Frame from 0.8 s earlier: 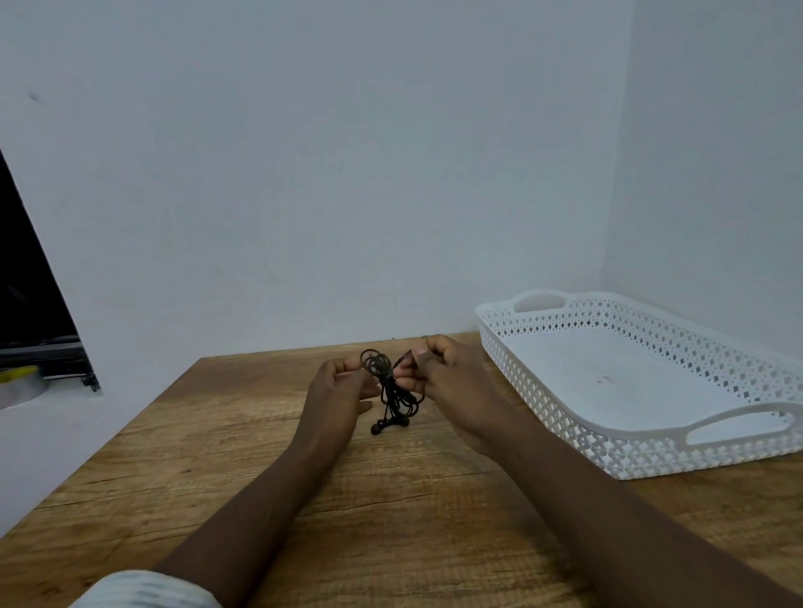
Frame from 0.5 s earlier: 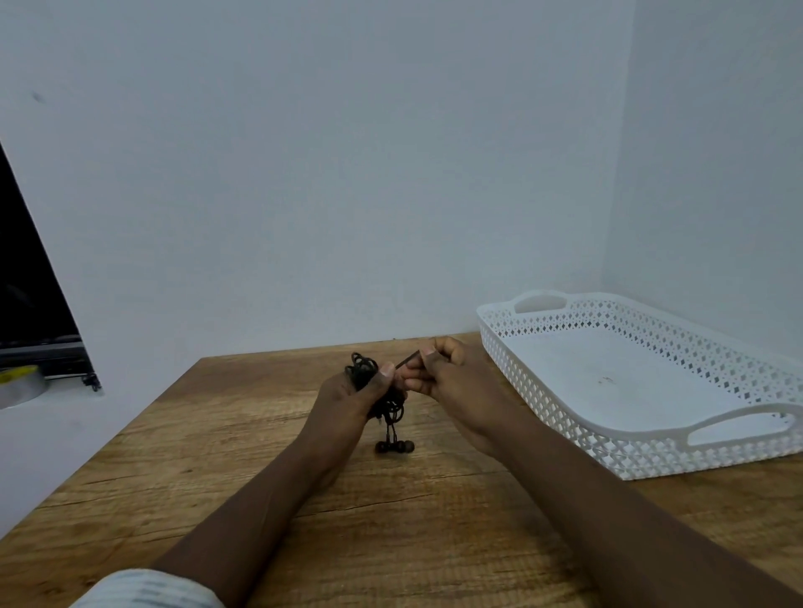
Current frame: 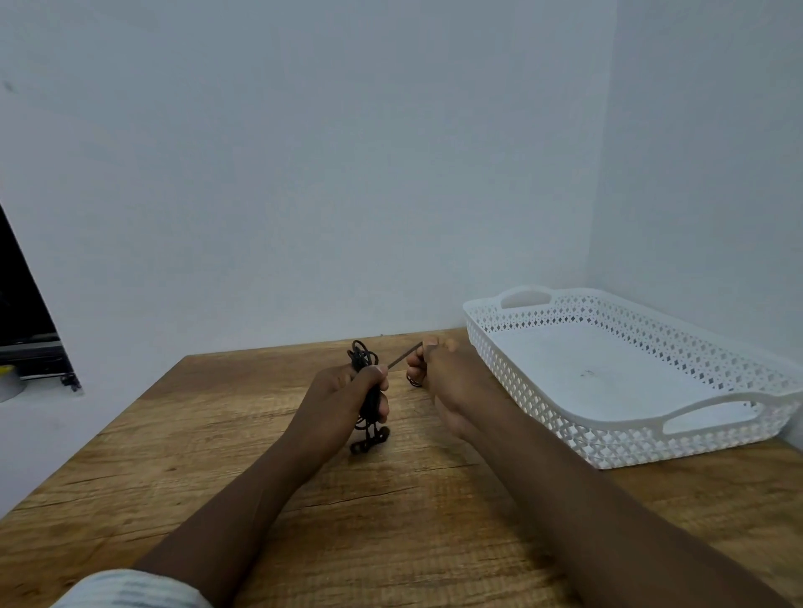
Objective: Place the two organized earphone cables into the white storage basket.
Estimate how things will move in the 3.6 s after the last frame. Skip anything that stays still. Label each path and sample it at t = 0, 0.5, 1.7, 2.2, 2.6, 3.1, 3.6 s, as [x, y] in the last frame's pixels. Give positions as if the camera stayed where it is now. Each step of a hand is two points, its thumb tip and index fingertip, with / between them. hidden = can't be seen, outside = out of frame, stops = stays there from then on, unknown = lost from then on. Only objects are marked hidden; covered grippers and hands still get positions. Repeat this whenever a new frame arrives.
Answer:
black coiled earphones with protruding cable end: [369, 396] [325, 387] [327, 400] [344, 379] [459, 301] [545, 329] [578, 375]
black coiled earphones: [413, 380] [429, 376] [411, 383] [406, 380] [509, 277] [610, 314] [629, 353]
left hand: [380, 364]/[389, 394] [337, 383]/[316, 377] [317, 364]/[302, 404] [343, 379]/[337, 393] [455, 301]/[452, 321] [542, 331]/[532, 333] [566, 359]/[541, 360]
right hand: [426, 342]/[414, 353] [423, 385]/[444, 362] [408, 392]/[425, 397] [409, 385]/[421, 398] [516, 290]/[528, 301] [611, 324]/[629, 333] [621, 362]/[644, 357]

